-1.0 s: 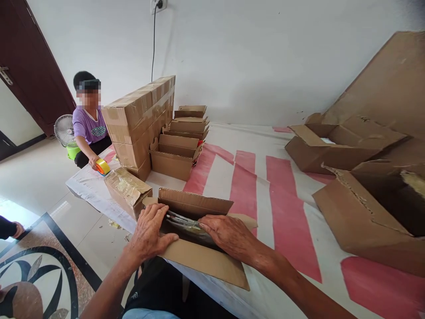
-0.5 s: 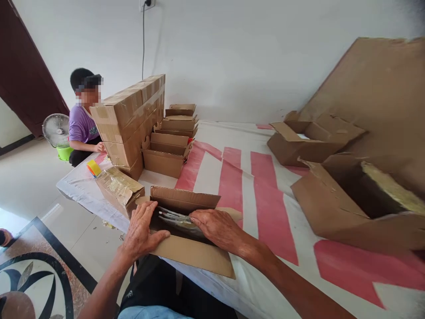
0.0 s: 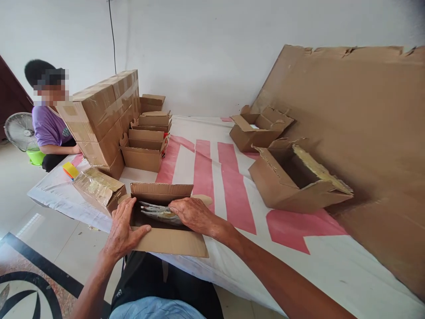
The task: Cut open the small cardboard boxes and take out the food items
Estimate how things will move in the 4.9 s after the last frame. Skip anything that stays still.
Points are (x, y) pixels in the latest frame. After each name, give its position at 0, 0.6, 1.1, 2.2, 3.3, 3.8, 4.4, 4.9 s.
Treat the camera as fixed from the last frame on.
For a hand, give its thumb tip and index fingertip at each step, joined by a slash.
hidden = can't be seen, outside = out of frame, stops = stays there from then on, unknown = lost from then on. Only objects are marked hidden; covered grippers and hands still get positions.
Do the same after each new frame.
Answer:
white Super Meal food packets: (159, 214) (168, 204) (169, 203) (138, 181) (153, 158) (156, 168) (155, 164) (155, 164)
left hand: (145, 224)/(138, 199) (144, 220)/(135, 192) (152, 208)/(143, 183) (133, 205)/(140, 183) (144, 164)/(146, 158) (147, 181)/(147, 166) (147, 173)/(144, 164) (147, 173)/(145, 165)
right hand: (175, 207)/(177, 219) (179, 191)/(186, 203) (178, 187)/(194, 198) (168, 175)/(165, 169) (166, 165)/(166, 157) (170, 178)/(167, 170) (167, 172)/(168, 168) (166, 172)/(167, 168)

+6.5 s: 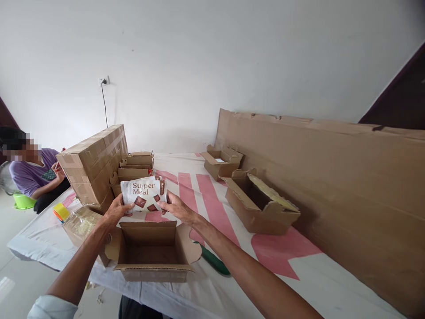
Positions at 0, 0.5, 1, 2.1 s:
white Super Meal food packets: (143, 194) (150, 170) (164, 181) (132, 197)
left hand: (136, 203)/(133, 195) (136, 183)/(134, 168) (147, 189)/(143, 177) (124, 193)/(125, 198)
right hand: (155, 204)/(156, 198) (160, 183)/(158, 182) (173, 194)/(169, 188) (171, 232)/(164, 232)

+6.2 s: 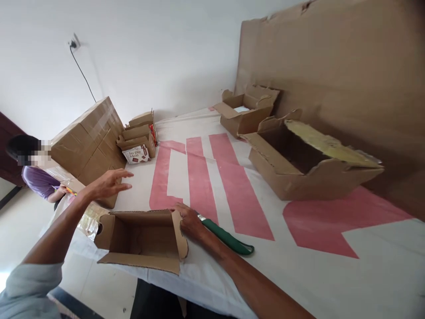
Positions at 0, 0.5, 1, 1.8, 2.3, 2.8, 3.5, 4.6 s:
small open cardboard box: (141, 239) (144, 249) (138, 223) (135, 162) (134, 157) (133, 168) stops
small cardboard box with yellowish tape: (92, 221) (92, 221) (92, 221) (92, 221) (92, 221) (92, 221) (90, 234) (135, 237)
green utility knife: (226, 237) (226, 237) (226, 237) (226, 237) (226, 237) (226, 237) (218, 234) (220, 227)
left hand: (132, 185)/(133, 177) (152, 303)/(151, 261) (142, 262)/(144, 239) (129, 175)/(132, 166) (129, 170)/(132, 156) (72, 203)/(72, 197) (74, 219)/(77, 224) (115, 242)/(118, 231)

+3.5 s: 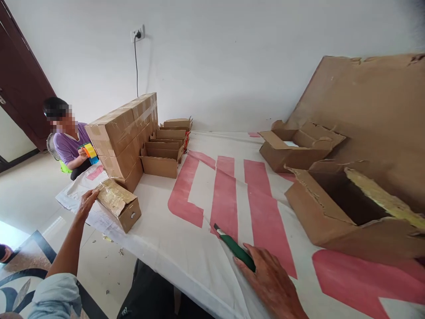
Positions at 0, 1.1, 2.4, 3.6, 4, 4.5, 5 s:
small cardboard box with yellowish tape: (119, 204) (166, 220) (175, 230) (174, 230) (173, 230) (165, 230) (166, 230)
green utility knife: (235, 248) (244, 241) (250, 256) (174, 218) (167, 215) (160, 215) (151, 213)
left hand: (100, 188)/(98, 193) (139, 219)/(141, 212) (150, 228)/(153, 222) (151, 235)/(155, 222) (147, 236)/(154, 222) (142, 234)/(148, 222) (142, 235)/(148, 222)
right hand: (240, 255)/(241, 247) (244, 246)/(244, 239) (254, 265)/(259, 257) (188, 218)/(186, 223) (183, 216)/(182, 222) (179, 216)/(178, 222) (171, 215)/(171, 222)

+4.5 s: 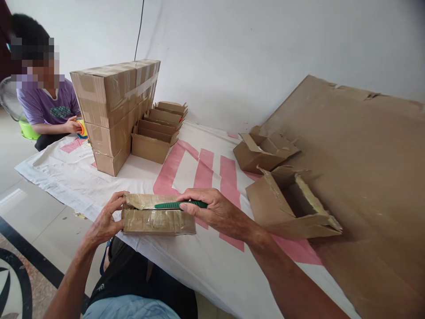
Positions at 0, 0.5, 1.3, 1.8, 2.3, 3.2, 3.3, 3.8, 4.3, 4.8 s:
green utility knife: (178, 206) (166, 203) (163, 199) (196, 218) (212, 227) (213, 240) stops
left hand: (129, 218)/(137, 206) (130, 219)/(138, 206) (125, 218)/(137, 202) (128, 215)/(137, 202) (131, 213)/(137, 195) (131, 194)/(126, 182) (133, 190)/(125, 178) (138, 179)/(133, 178) (137, 177)/(135, 178) (134, 191)/(130, 185)
right hand: (180, 203)/(176, 209) (171, 202)/(167, 209) (165, 197)/(170, 209) unknown

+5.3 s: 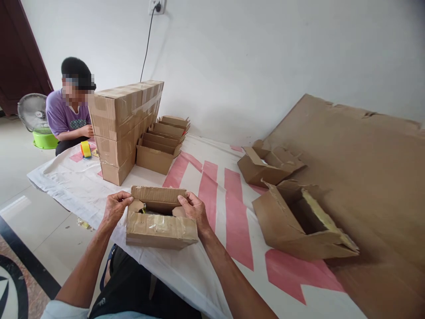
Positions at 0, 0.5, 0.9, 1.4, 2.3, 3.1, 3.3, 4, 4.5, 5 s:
left hand: (135, 198)/(131, 200) (133, 196)/(132, 199) (131, 192)/(131, 199) (136, 196)/(132, 199) (141, 187)/(134, 195) (141, 192)/(134, 179) (137, 206)/(135, 196) (141, 237)/(139, 192) (147, 236)/(149, 214) (143, 218)/(138, 214)
right hand: (178, 195)/(180, 201) (179, 196)/(183, 204) (179, 196)/(184, 204) (180, 196)/(183, 204) (179, 196)/(183, 203) (182, 194)/(183, 202) (185, 194)/(183, 195) (177, 237)/(173, 217) (174, 229)/(179, 230) (195, 225)/(194, 229)

